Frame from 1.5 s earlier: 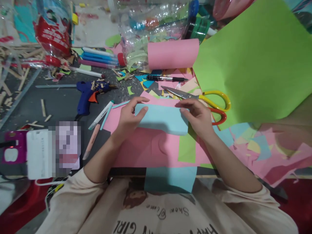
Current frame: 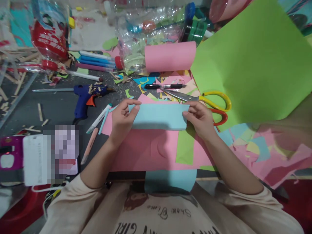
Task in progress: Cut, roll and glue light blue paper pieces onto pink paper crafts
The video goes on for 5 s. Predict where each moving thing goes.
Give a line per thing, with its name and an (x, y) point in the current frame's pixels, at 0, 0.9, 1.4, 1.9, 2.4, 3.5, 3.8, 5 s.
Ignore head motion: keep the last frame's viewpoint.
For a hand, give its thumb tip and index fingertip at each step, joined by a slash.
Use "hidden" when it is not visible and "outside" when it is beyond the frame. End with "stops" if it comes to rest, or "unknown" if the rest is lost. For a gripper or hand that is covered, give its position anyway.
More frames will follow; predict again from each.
light blue paper rectangle: (160, 117) (162, 124) (156, 121) (158, 124) (158, 125) (159, 125) (158, 122) (160, 126)
left hand: (137, 107)/(139, 106) (153, 125)/(159, 122) (164, 146)/(171, 132) (163, 142)/(169, 132) (163, 141)/(168, 130) (164, 140)/(165, 126) (164, 143)/(168, 130) (157, 136)/(168, 124)
right hand: (181, 112)/(182, 108) (174, 120)/(170, 117) (175, 118)/(170, 117) (179, 121)/(170, 121) (180, 123)/(170, 123) (164, 143)/(164, 113) (167, 135)/(165, 114) (169, 132)/(163, 124)

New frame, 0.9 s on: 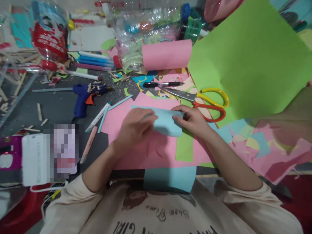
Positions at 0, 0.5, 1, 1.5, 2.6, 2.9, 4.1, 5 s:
light blue paper rectangle: (161, 122) (154, 120) (156, 122) (157, 123) (158, 123) (157, 120) (158, 124) (161, 125)
left hand: (152, 123)/(158, 120) (164, 145)/(170, 130) (162, 140)/(168, 130) (162, 139)/(167, 128) (163, 138)/(164, 124) (163, 141)/(166, 128) (157, 134)/(166, 122) (160, 137)/(162, 120)
right hand: (173, 118)/(169, 115) (174, 116)/(168, 115) (177, 119)/(168, 119) (179, 121)/(169, 121) (163, 141)/(163, 111) (166, 133)/(163, 112) (168, 130)/(162, 122) (167, 131)/(162, 122)

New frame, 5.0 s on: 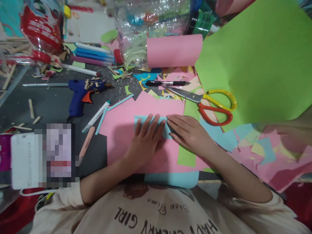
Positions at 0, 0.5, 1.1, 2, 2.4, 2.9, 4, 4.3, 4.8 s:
left hand: (162, 139)/(165, 121) (163, 140)/(165, 122) (164, 141)/(164, 122) (166, 141)/(161, 120) (165, 141)/(161, 120) (165, 141)/(161, 121) (164, 140)/(162, 121) (164, 141)/(163, 122) (155, 137)/(158, 122)
right hand: (170, 133)/(164, 123) (170, 132)/(164, 125) (170, 132)/(164, 125) (167, 136)/(161, 129) (164, 138)/(161, 128) (170, 133)/(162, 128) (169, 134)/(161, 130) (167, 130)/(162, 129) (176, 129)/(170, 130)

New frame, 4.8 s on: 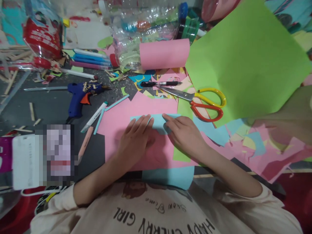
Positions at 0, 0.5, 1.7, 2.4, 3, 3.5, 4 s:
light blue paper rectangle: (157, 124) (157, 123) (164, 112) (134, 95) (125, 91) (125, 91) (130, 92)
red and yellow handled scissors: (193, 98) (193, 98) (193, 98) (191, 100) (196, 133) (192, 156) (185, 150)
left hand: (151, 135)/(153, 121) (134, 135)/(136, 122) (145, 120)/(144, 129) (138, 112)/(143, 110) (134, 109)/(133, 105) (136, 107)/(129, 97) (137, 109)/(135, 99)
right hand: (170, 127)/(165, 128) (187, 127)/(182, 129) (188, 101)/(180, 94) (199, 109)/(194, 96) (200, 148)/(187, 142) (187, 175)/(181, 160) (183, 161)/(173, 158)

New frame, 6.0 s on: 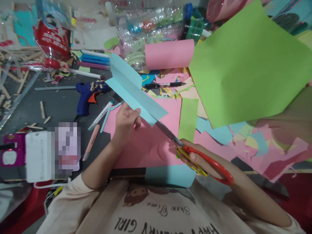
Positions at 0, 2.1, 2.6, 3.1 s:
light blue paper rectangle: (135, 90) (149, 96) (152, 100) (152, 102)
left hand: (142, 109)/(138, 106) (150, 117)/(151, 108) (155, 120)/(145, 135) (156, 118)/(152, 114)

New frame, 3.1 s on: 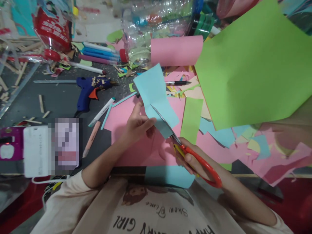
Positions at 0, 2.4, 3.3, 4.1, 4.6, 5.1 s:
light blue paper rectangle: (156, 99) (164, 119) (162, 123) (166, 109) stops
red and yellow handled scissors: (179, 143) (180, 145) (174, 144) (199, 155) (191, 124) (194, 118)
left hand: (160, 117)/(155, 112) (156, 116)/(152, 105) (153, 113)/(143, 126) (140, 109)/(138, 108) (145, 108)/(144, 106) (147, 110)/(145, 106)
right hand: (180, 155)/(169, 148) (182, 157)/(173, 152) (175, 157)/(165, 149) (209, 175)/(191, 157) (189, 130)/(189, 119) (198, 128)/(195, 116)

